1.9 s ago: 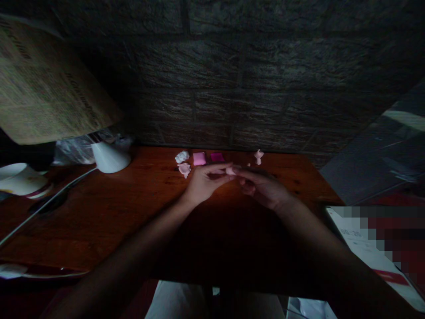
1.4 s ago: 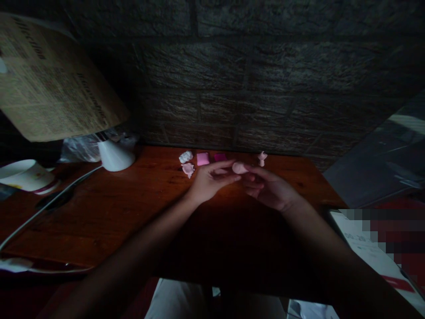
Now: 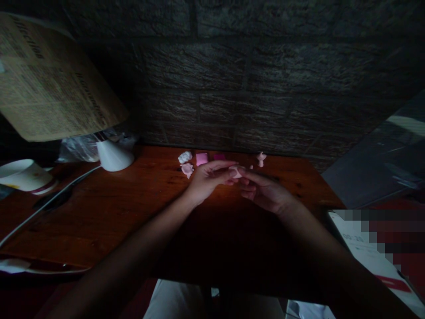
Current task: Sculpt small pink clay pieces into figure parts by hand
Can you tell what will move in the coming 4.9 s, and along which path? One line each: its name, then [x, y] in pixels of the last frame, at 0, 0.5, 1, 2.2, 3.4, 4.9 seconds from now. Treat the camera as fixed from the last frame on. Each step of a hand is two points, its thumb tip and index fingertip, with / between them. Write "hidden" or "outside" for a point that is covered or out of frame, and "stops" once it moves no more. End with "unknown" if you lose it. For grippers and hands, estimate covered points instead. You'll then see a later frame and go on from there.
right hand: [238, 170]/[241, 174] [239, 169]/[242, 174] [239, 170]/[242, 173] [235, 170]/[238, 160] [238, 168]/[237, 165] [235, 169]/[232, 168]

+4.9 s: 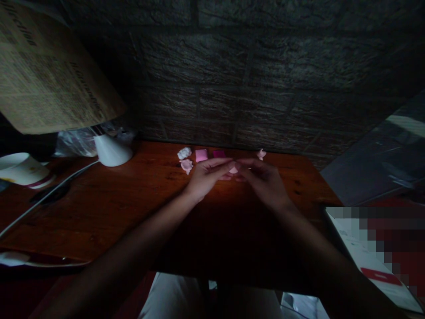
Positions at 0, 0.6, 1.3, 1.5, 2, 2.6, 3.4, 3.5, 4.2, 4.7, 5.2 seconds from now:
light pink clay piece: [234, 169] [232, 169] [234, 167] [235, 167] [234, 167] [235, 170] [234, 167] [235, 166] [237, 165] [237, 158] [233, 161]
left hand: [235, 165]/[235, 160] [233, 165]/[234, 162] [234, 165]/[237, 161] [235, 168]/[237, 160] [237, 173]/[238, 161] [239, 182]/[240, 162] [237, 177]/[236, 159] [237, 178]/[237, 158] [239, 176]/[236, 155] [230, 160]/[228, 153] [231, 163]/[227, 156]
right hand: [235, 166]/[232, 165] [230, 175]/[228, 167] [235, 166]/[233, 165] [237, 165]/[234, 163] [237, 164]/[235, 163] [237, 165]/[233, 169] [233, 177]/[233, 162] [234, 175]/[233, 163] [239, 166]/[235, 159] [245, 160]/[240, 153] [240, 164]/[236, 153]

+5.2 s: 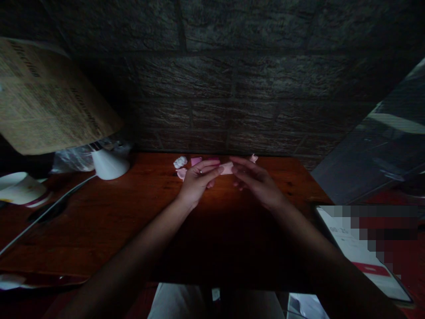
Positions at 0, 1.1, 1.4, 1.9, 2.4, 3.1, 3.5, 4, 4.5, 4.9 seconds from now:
right hand: [231, 171]/[228, 161] [236, 168]/[233, 164] [235, 169]/[232, 163] [228, 178]/[227, 163] [226, 180]/[227, 165] [225, 182]/[225, 168] [227, 181]/[226, 166] stops

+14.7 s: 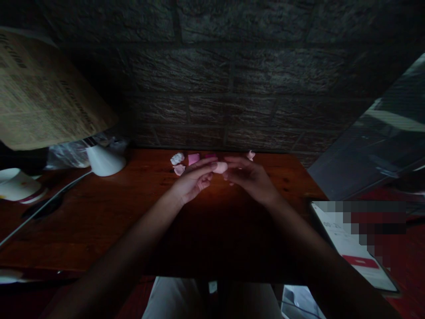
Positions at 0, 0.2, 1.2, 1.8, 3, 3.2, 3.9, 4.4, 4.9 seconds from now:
light pink clay piece: [220, 167] [221, 166] [220, 168] [227, 162] [225, 166] stops
left hand: [217, 167]/[218, 158] [218, 167]/[219, 159] [218, 164]/[217, 161] [222, 169]/[220, 156] [221, 169]/[222, 167] stops
right hand: [223, 176]/[221, 160] [224, 175]/[222, 163] [222, 175]/[221, 164] [232, 164]/[231, 159] [228, 165]/[229, 165] stops

